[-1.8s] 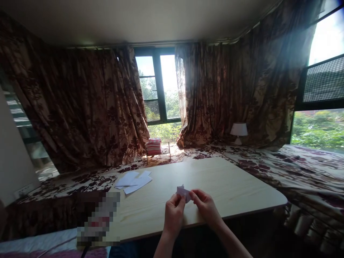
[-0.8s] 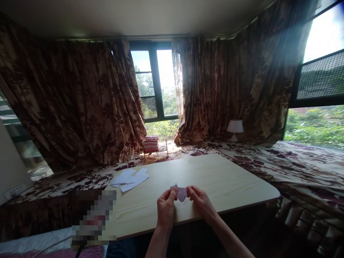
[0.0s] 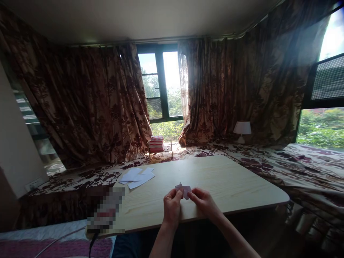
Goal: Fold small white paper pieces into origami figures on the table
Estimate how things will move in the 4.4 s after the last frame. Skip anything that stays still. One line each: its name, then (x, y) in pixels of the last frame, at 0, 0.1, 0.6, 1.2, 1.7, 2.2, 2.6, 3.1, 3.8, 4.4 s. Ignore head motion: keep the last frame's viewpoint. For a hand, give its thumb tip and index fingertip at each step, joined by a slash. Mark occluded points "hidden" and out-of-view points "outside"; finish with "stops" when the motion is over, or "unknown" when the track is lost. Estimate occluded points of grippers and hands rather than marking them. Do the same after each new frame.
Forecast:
left hand: (183, 188)/(185, 193) (183, 188)/(185, 193) (186, 189)/(187, 190) (183, 189)/(183, 186) (181, 190)/(179, 183) (182, 191)/(182, 185) (184, 191)/(182, 185) (183, 191)/(181, 185) (182, 189)/(181, 187) (185, 195)/(187, 178)

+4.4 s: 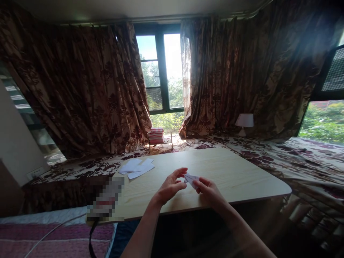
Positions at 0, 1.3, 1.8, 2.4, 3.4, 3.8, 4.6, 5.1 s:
small folded white paper origami figure: (191, 180) (185, 177) (188, 179) (190, 178) (193, 179) (191, 177) stops
left hand: (186, 187)/(188, 170) (183, 175)/(184, 174) unknown
right hand: (193, 179)/(192, 185) (196, 177)/(193, 175) (196, 178)/(193, 175) (195, 179)/(192, 176) (195, 178)/(192, 175) (194, 179)/(191, 176) (192, 180)/(190, 178) (192, 181)/(190, 179)

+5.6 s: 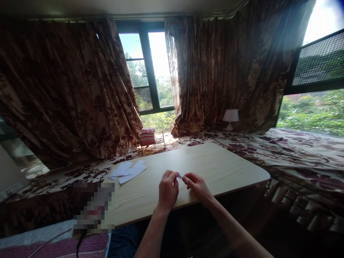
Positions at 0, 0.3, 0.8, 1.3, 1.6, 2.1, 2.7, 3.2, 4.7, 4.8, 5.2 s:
left hand: (175, 179)/(181, 176) (176, 179)/(183, 175) (175, 179)/(181, 175) (176, 178)/(180, 175) (176, 174)/(179, 173) (179, 177)/(182, 174) (178, 178)/(182, 176) (178, 178)/(181, 175) (168, 179)/(168, 174) (168, 179)/(169, 174) (167, 177)/(166, 172)

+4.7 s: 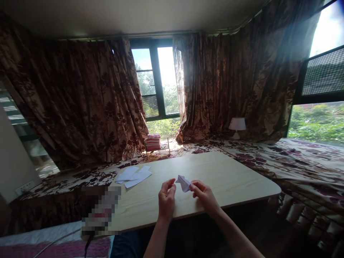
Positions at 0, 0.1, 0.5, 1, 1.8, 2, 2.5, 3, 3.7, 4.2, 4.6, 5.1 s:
left hand: (175, 185)/(175, 180) (175, 185)/(176, 180) (174, 183)/(173, 178) (171, 184)/(171, 179) (176, 181)/(176, 178) (174, 181)/(175, 178) (178, 183)/(179, 179) (177, 182)/(179, 179) (178, 183)/(181, 181) (180, 184)/(182, 183) (183, 187)/(184, 184) (183, 187)/(183, 184)
right hand: (189, 184)/(187, 182) (189, 184)/(187, 182) (190, 186)/(188, 183) (189, 186)/(187, 183) (184, 185)/(183, 184) (186, 183)/(185, 182) (185, 178)/(184, 177) stops

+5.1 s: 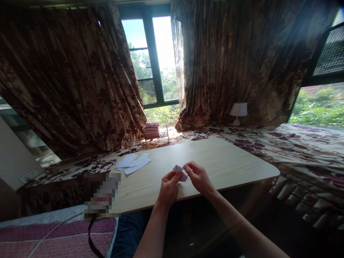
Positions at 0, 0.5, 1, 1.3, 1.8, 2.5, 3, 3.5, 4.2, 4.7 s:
left hand: (182, 173)/(182, 170) (179, 170)/(178, 170) (177, 170)/(178, 168) (172, 170)/(171, 166) (167, 173)/(170, 170) (168, 172)/(169, 169) unknown
right hand: (182, 165)/(181, 166) (187, 168)/(186, 171) (184, 167)/(184, 172) (184, 169)/(183, 173) (182, 174)/(182, 179) (183, 173)/(182, 177) (183, 173)/(182, 176) (183, 173)/(184, 178) (182, 175)/(184, 180) (184, 173)/(187, 180)

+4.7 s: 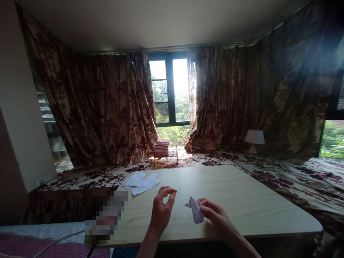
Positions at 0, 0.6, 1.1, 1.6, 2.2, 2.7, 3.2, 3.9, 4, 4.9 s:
small folded white paper origami figure: (196, 210) (201, 202) (196, 183) (193, 182) (188, 188) (188, 185) (189, 187) (190, 185) (190, 185) (180, 187)
left hand: (176, 192)/(178, 192) (186, 197)/(193, 193) (177, 190)/(178, 184) (184, 188)/(191, 195) (184, 191)/(187, 191) (183, 190)/(187, 190) unknown
right hand: (201, 205)/(204, 214) (203, 199)/(202, 205) (199, 183)/(199, 188) (196, 186)/(197, 187) (191, 188)/(192, 190) (193, 185)/(192, 189) (194, 184)/(192, 188) (194, 183)/(192, 184) (194, 183)/(192, 184) (197, 184)/(195, 191)

